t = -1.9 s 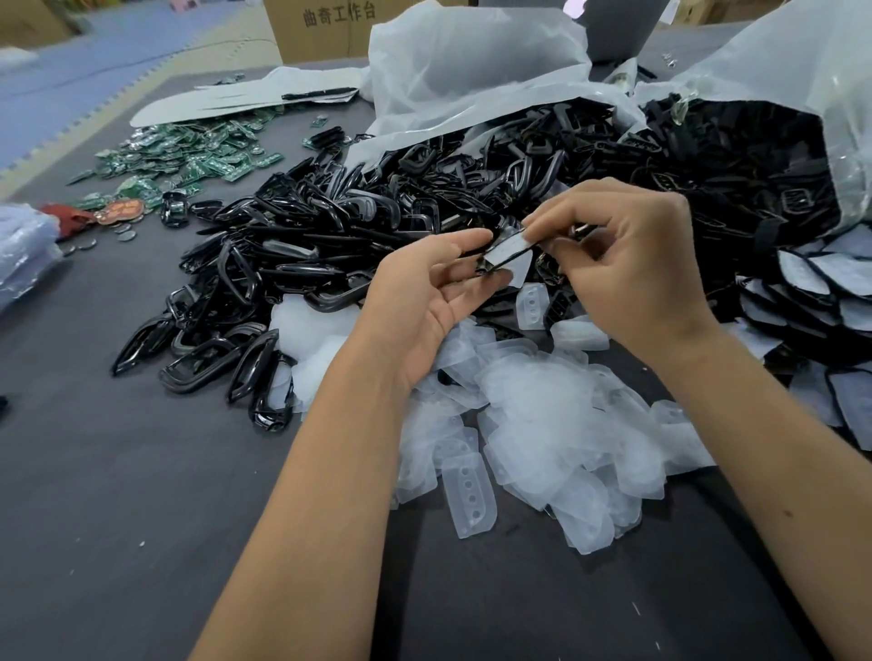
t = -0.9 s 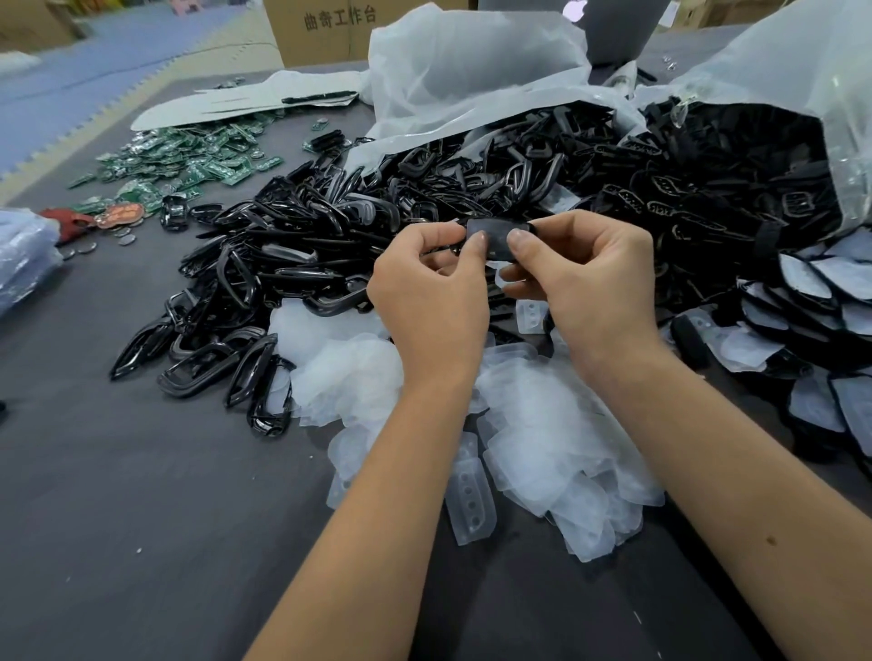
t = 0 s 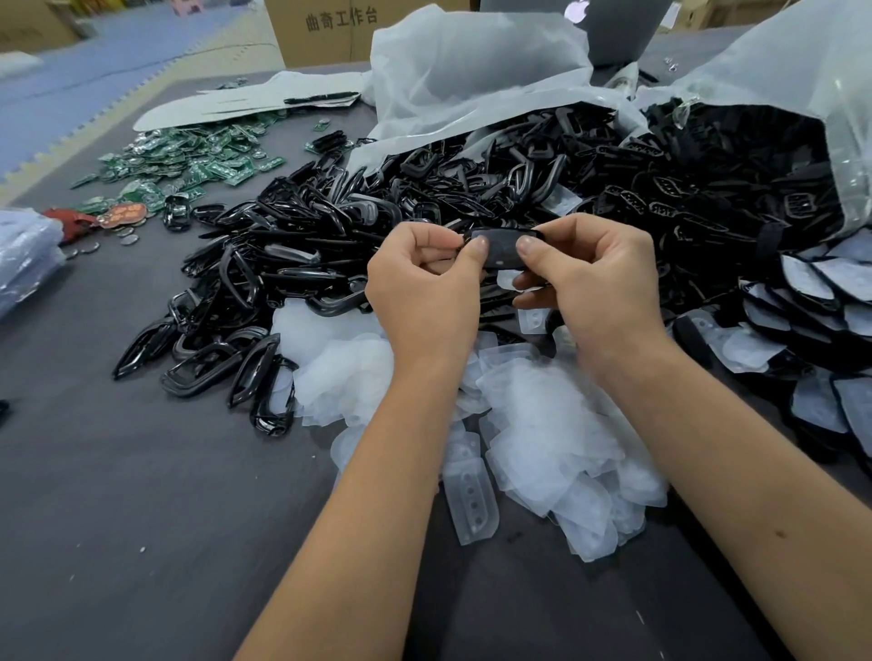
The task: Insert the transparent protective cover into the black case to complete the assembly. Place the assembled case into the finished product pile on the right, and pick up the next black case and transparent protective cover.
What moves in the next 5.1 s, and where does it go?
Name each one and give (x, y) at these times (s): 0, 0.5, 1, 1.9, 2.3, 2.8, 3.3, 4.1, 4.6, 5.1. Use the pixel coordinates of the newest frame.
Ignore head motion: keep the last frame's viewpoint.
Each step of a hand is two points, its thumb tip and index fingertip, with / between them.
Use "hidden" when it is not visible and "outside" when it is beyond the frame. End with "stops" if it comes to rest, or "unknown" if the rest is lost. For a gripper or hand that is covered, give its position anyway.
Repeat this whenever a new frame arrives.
black case with clear cover: (501, 248) (507, 263) (491, 242) (508, 245) (667, 283) hidden hidden hidden hidden hidden
glossy black case frame: hidden hidden hidden hidden hidden hidden hidden (476, 277) (475, 255) (480, 252)
black button panel insert: hidden hidden hidden hidden hidden hidden hidden (541, 245) (544, 238) (518, 237)
left hand: (475, 245)/(461, 248) (492, 266)/(480, 254) (466, 221)/(473, 238) (485, 242)/(478, 214) (633, 303)/(653, 290) (835, 302)/outside (459, 298)/(478, 280) (458, 252)/(435, 289) (476, 265)/(474, 245) (488, 257)/(462, 241)
right hand: (525, 246)/(524, 253) (537, 245)/(533, 252) (513, 247)/(508, 241) (541, 252)/(532, 212) (706, 289)/(682, 279) outside (580, 293)/(551, 284) (548, 236)/(553, 236) (548, 247)/(536, 210) (531, 247)/(535, 239)

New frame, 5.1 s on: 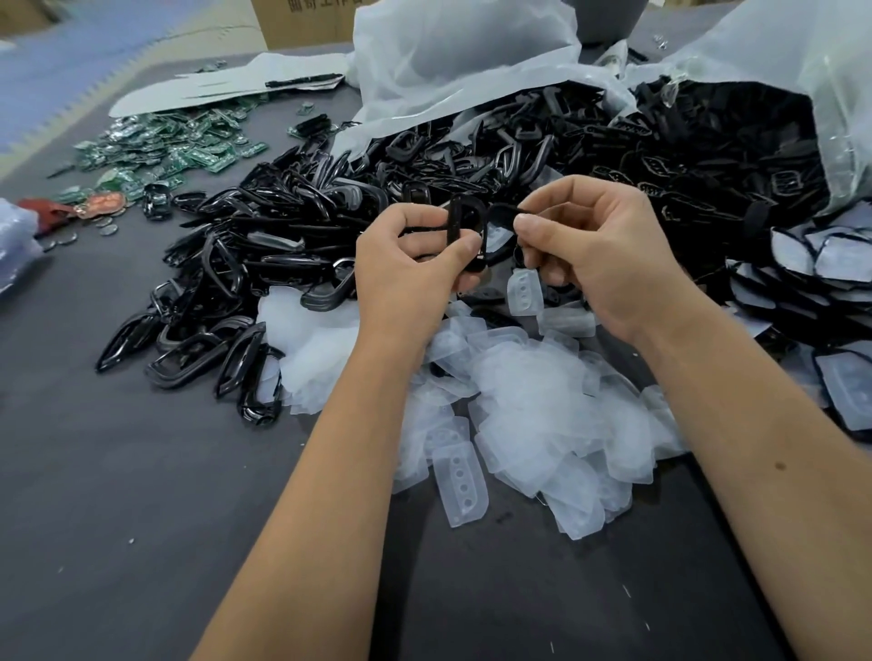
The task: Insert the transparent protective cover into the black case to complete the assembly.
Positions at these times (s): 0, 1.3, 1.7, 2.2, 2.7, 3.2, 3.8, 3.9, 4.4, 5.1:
glossy black case frame: (466, 234) (479, 243) (488, 238) (423, 208) (409, 205) (487, 236) (455, 226) (461, 231) (462, 230) (452, 224)
black button panel insert: (504, 218) (489, 240) (492, 236) (427, 208) (413, 205) (492, 236) (460, 229) (466, 233) (468, 230) (456, 226)
transparent protective cover: hidden hidden hidden hidden (457, 254) (510, 202) (573, 172) (562, 172) (538, 189) (510, 213)
left hand: (475, 240)/(447, 224) (473, 246)/(470, 228) (481, 242)/(475, 229) (415, 214)/(408, 202) (400, 211)/(390, 202) (472, 242)/(470, 226) (443, 235)/(438, 219) (452, 236)/(447, 221) (455, 233)/(451, 215) (438, 240)/(442, 213)
right hand: (517, 229)/(521, 220) (494, 235)/(514, 236) (500, 237)/(510, 241) (456, 268)/(473, 259) (458, 268)/(458, 239) (503, 217)/(510, 209) (569, 174)/(593, 175) (558, 174)/(584, 175) (533, 192)/(575, 195) (507, 218)/(498, 188)

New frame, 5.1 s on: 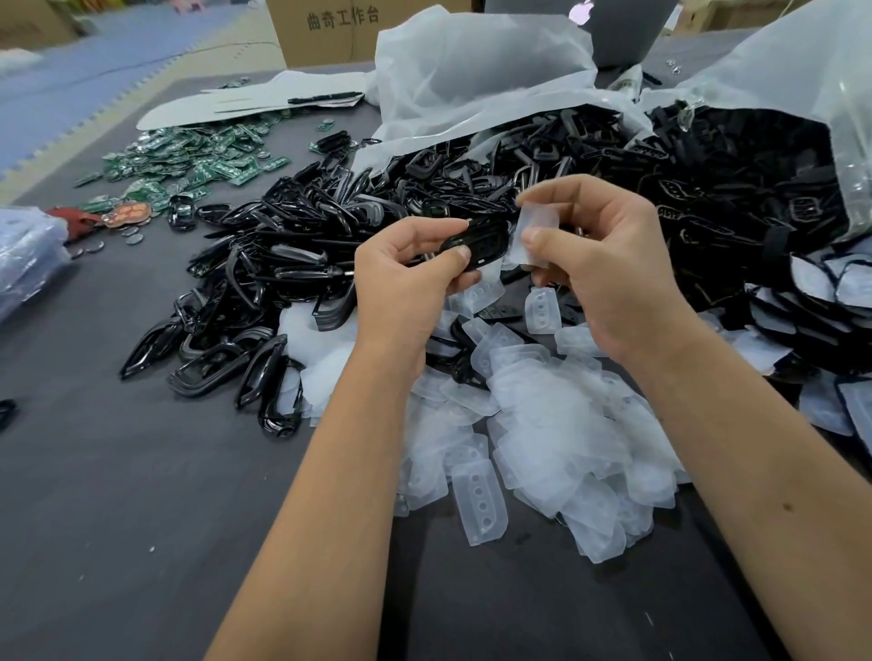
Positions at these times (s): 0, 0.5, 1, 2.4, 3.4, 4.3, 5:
glossy black case frame: (474, 244) (485, 256) (493, 257) (502, 259) (491, 253) (476, 230) (479, 231)
transparent protective cover: (533, 234) (496, 254) (498, 257) (502, 262) (489, 253) hidden hidden
left hand: (460, 258)/(464, 233) (455, 266)/(482, 243) (466, 267)/(490, 241) (491, 264)/(493, 245) (497, 259)/(488, 236) (451, 214)/(472, 229) (459, 228)/(467, 231)
right hand: (529, 239)/(521, 210) (510, 237)/(509, 237) (512, 235)/(532, 248) (510, 255)/(512, 248) (511, 238)/(504, 249) (498, 243)/(484, 244) (503, 258)/(500, 221)

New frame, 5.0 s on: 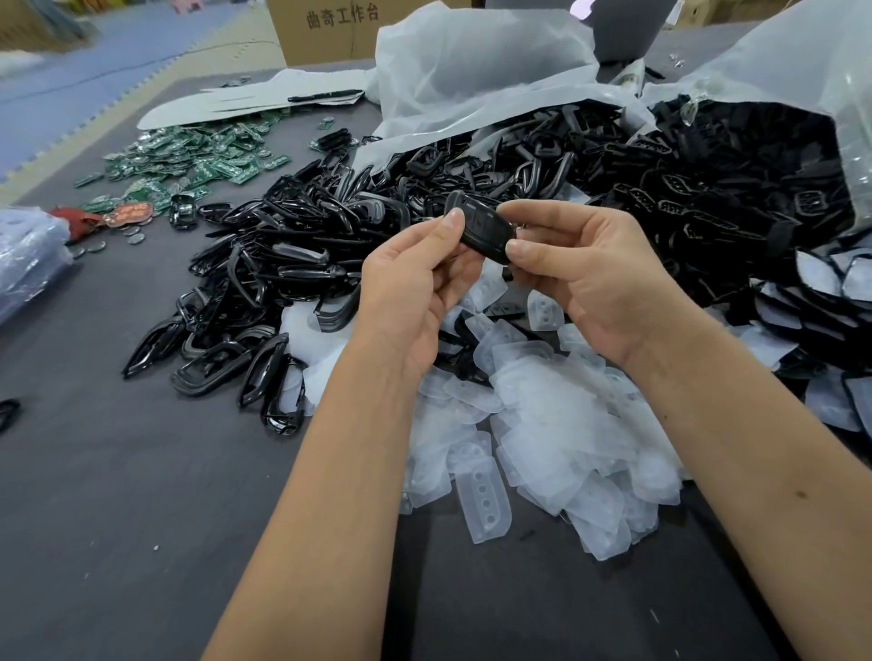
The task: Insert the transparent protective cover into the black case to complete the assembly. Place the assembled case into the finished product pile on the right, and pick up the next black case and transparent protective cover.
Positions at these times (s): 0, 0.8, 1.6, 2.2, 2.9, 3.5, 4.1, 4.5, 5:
glossy black case frame: hidden hidden hidden hidden (492, 225) (492, 241) (491, 261) (491, 247) (508, 244)
black button panel insert: hidden hidden hidden hidden (649, 202) (607, 221) (561, 243) (548, 236) (551, 223)
left hand: (461, 225)/(469, 228) (454, 230)/(459, 218) (848, 285)/outside (556, 259)/(561, 237) (508, 235)/(485, 229) (493, 257)/(477, 268) (488, 213)/(476, 265) (496, 254)/(471, 232) (492, 261)/(495, 238)
right hand: (506, 254)/(502, 217) (504, 268)/(501, 218) outside/(848, 265) (662, 257)/(609, 236) (633, 192)/(624, 193) (580, 239)/(549, 213) (562, 224)/(567, 258) (554, 232)/(571, 244) (554, 239)/(540, 210)

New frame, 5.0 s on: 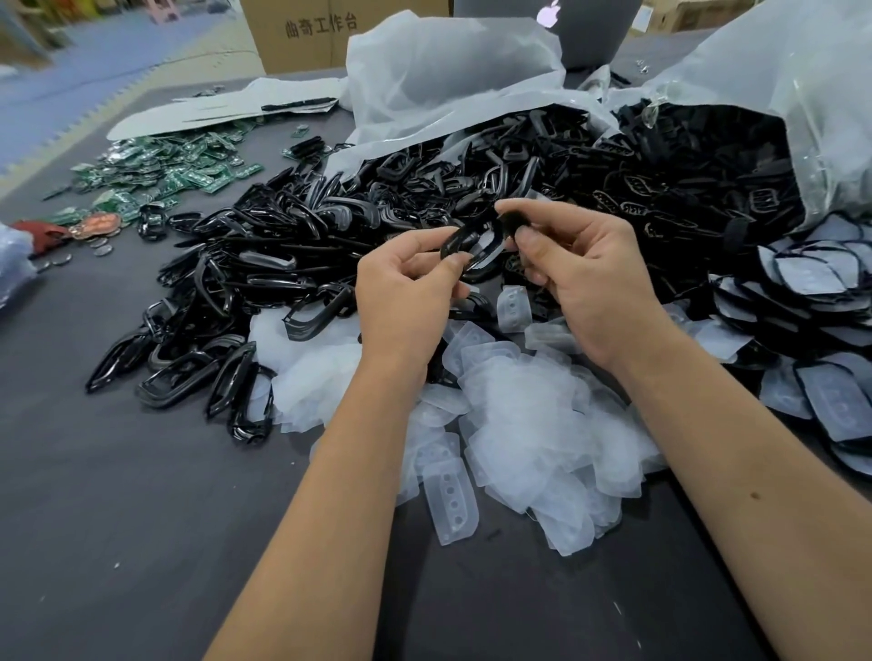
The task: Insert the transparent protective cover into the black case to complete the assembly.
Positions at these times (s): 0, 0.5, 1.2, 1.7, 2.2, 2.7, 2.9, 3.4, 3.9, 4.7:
glossy black case frame: (474, 247) (477, 263) (483, 253) (494, 261) (467, 260) (425, 243) (424, 243) (423, 240) (430, 243) (446, 252)
black button panel insert: (514, 225) (484, 259) (489, 250) (498, 259) (473, 257) (429, 244) (428, 245) (427, 242) (434, 244) hidden
transparent protective cover: hidden hidden hidden hidden hidden hidden hidden (464, 359) (508, 253) (466, 244)
left hand: (459, 264)/(460, 241) (450, 282)/(478, 247) (470, 269)/(474, 246) (478, 270)/(490, 249) (455, 271)/(466, 248) (420, 259)/(424, 227) (418, 258)/(423, 227) (412, 259)/(413, 229) (422, 257)/(421, 230) (434, 263)/(432, 235)
right hand: (518, 240)/(502, 212) (489, 260)/(496, 254) (485, 252)/(525, 226) (500, 261)/(508, 255) (475, 256)/(513, 225) (451, 329)/(473, 313) (458, 340)/(475, 319) (470, 352)/(486, 344) (515, 244)/(538, 246) (485, 254)/(491, 236)

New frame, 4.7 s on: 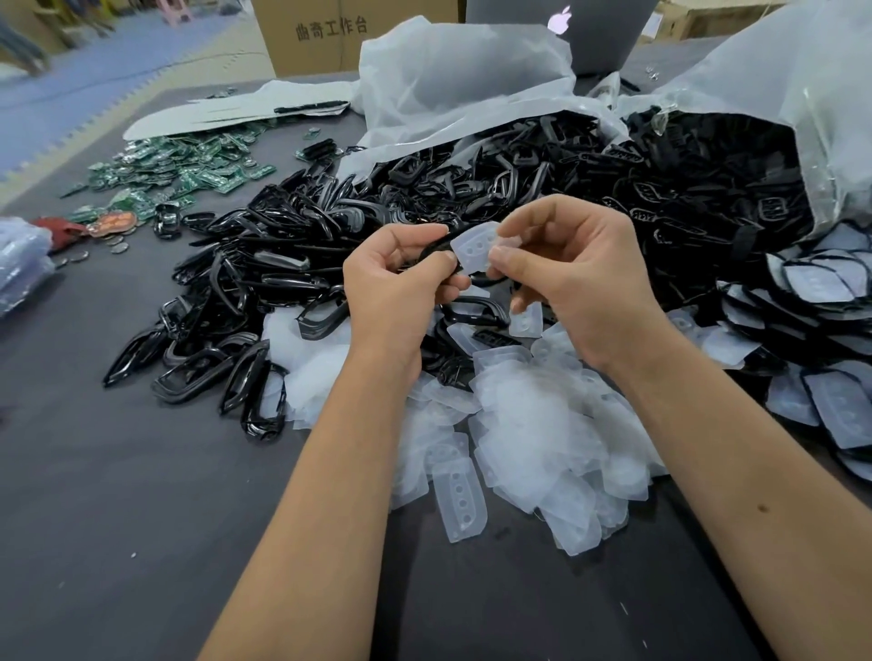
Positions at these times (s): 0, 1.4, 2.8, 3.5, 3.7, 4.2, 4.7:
glossy black case frame: (456, 255) (486, 260) (484, 259) (495, 253) stops
transparent protective cover: (477, 247) (489, 260) (484, 262) (494, 256) stops
left hand: (445, 265)/(443, 238) (450, 274)/(488, 240) (480, 262)/(485, 239) (477, 256)/(490, 232) (478, 257)/(491, 233) (485, 256)/(496, 234) (485, 260)/(487, 238)
right hand: (496, 257)/(501, 239) (499, 228)/(521, 248) (497, 230)/(521, 247) (501, 250)/(506, 249) stops

